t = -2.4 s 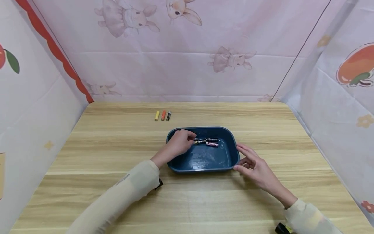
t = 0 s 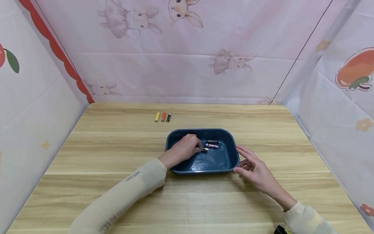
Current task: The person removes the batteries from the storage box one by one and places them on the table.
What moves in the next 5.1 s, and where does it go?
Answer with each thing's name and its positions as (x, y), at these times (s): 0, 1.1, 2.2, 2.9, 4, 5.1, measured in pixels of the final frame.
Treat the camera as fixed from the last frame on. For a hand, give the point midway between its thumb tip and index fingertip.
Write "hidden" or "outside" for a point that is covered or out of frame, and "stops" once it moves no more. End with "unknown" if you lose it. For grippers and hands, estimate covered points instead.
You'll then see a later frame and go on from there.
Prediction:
black battery with gold end: (203, 150) (147, 89) (145, 111) (150, 116) (151, 116) (155, 117)
left hand: (199, 148) (145, 93) (144, 114) (149, 119) (150, 121) (153, 119)

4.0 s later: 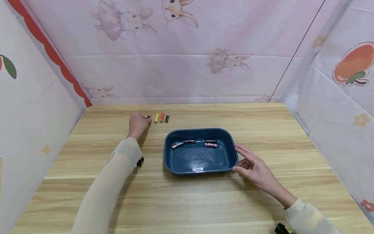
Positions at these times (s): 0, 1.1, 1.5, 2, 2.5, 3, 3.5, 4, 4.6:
black battery with copper end: (177, 145) (177, 145) (177, 145) (177, 145) (177, 145) (177, 145) hidden hidden (188, 150)
left hand: (148, 122) (151, 120) (151, 119) (149, 119) (155, 112) (181, 127) (179, 142) (180, 144) (184, 146)

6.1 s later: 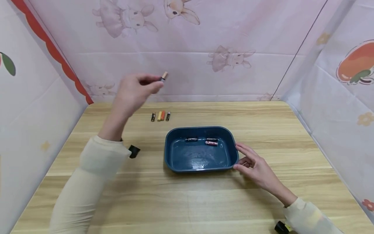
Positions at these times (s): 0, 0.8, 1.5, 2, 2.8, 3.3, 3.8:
black battery with copper end: (164, 77) (138, 99) (140, 113) (146, 116) stops
left hand: (161, 84) (136, 101) (139, 115) (144, 118) stops

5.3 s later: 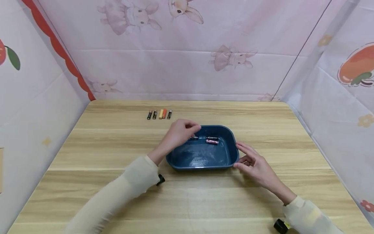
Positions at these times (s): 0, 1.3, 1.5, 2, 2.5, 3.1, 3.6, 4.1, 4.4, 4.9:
black battery: (194, 138) (195, 137) (195, 140) (197, 145) (201, 142) (174, 98) (144, 91) (136, 100) (136, 104) (140, 111)
left hand: (197, 126) (194, 140) (196, 142) (194, 142) (197, 142) (171, 101) (142, 94) (135, 103) (135, 107) (139, 114)

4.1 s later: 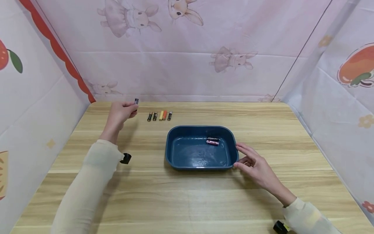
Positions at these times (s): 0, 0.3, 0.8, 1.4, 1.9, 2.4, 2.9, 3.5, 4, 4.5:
black battery: (136, 102) (136, 106) (140, 112) (143, 115) stops
left hand: (135, 105) (135, 109) (139, 116) (142, 118) (143, 117) (143, 118) (144, 119) (142, 105) (170, 106) (200, 130)

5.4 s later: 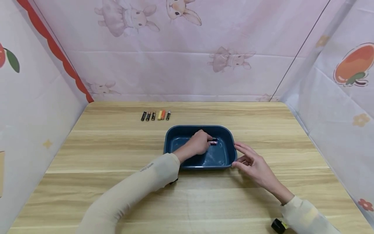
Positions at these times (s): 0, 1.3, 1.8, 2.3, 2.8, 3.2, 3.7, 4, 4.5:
red and white labeled battery: (213, 143) (209, 147) (208, 150) (208, 139) (174, 91) (131, 68) (125, 91) (128, 101) (134, 112)
left hand: (208, 140) (209, 147) (206, 149) (204, 140) (172, 96) (132, 72) (124, 95) (127, 106) (133, 114)

